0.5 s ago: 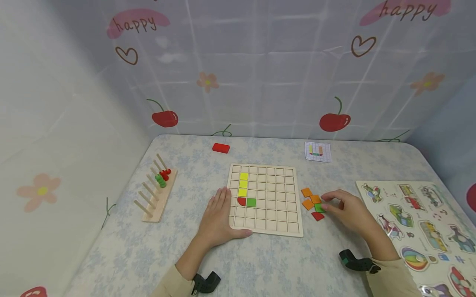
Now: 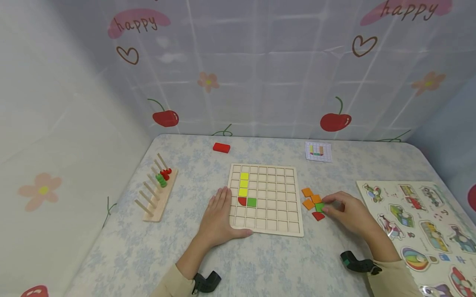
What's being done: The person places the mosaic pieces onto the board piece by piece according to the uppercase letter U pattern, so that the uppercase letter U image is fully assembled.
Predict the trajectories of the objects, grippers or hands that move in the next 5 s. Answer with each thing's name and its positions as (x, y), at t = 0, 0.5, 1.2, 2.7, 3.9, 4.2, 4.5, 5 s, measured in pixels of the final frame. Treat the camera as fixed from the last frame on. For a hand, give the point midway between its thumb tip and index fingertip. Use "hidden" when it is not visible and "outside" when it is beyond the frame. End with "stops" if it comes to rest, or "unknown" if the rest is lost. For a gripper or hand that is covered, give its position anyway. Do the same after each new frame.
green square tile: (320, 208) (320, 207) (323, 205) (261, 202) stops
right hand: (323, 205) (323, 206) (325, 206) (263, 203) (299, 203) (314, 207) (320, 209) (318, 212)

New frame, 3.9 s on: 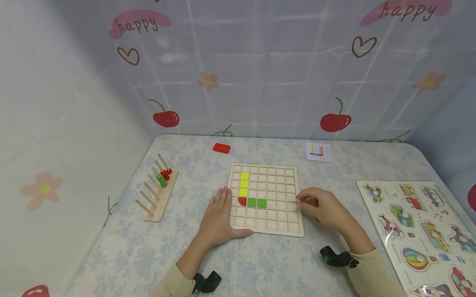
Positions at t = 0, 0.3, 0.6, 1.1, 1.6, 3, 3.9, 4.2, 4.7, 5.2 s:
red quarter-circle tile: (318, 216) (318, 216) (318, 216) (316, 216) (317, 214) (289, 201) (272, 201) stops
right hand: (299, 203) (314, 207) (319, 209) (318, 212) (317, 215) (287, 204) (270, 204) stops

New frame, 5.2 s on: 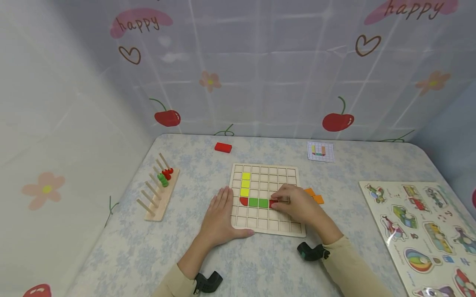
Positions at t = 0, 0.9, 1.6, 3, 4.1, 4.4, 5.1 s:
orange square tile: (318, 200) (318, 200) (317, 199) (322, 200) (279, 191) (274, 192) (272, 194)
right hand: (273, 203) (315, 194) (319, 197) (323, 201) (280, 192) (275, 192) (273, 195)

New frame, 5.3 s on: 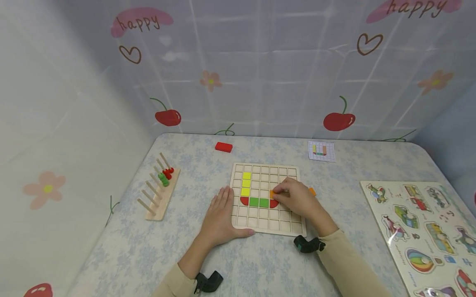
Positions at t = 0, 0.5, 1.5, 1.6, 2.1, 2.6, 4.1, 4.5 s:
orange square tile: (312, 191) (312, 191) (312, 191) (312, 191) (310, 192) (313, 191) (275, 184) (273, 185)
right hand: (275, 195) (289, 187) (312, 188) (312, 189) (311, 191) (313, 193) (274, 185) (275, 187)

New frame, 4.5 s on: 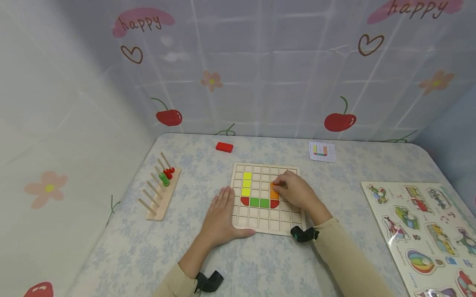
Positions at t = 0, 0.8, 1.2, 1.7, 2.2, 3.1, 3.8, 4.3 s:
orange square tile: (311, 206) (311, 206) (311, 206) (311, 206) (311, 205) (315, 202) (295, 180) (279, 177)
right hand: (275, 187) (296, 188) (310, 193) (312, 194) (314, 197) (315, 202) (296, 181) (278, 177)

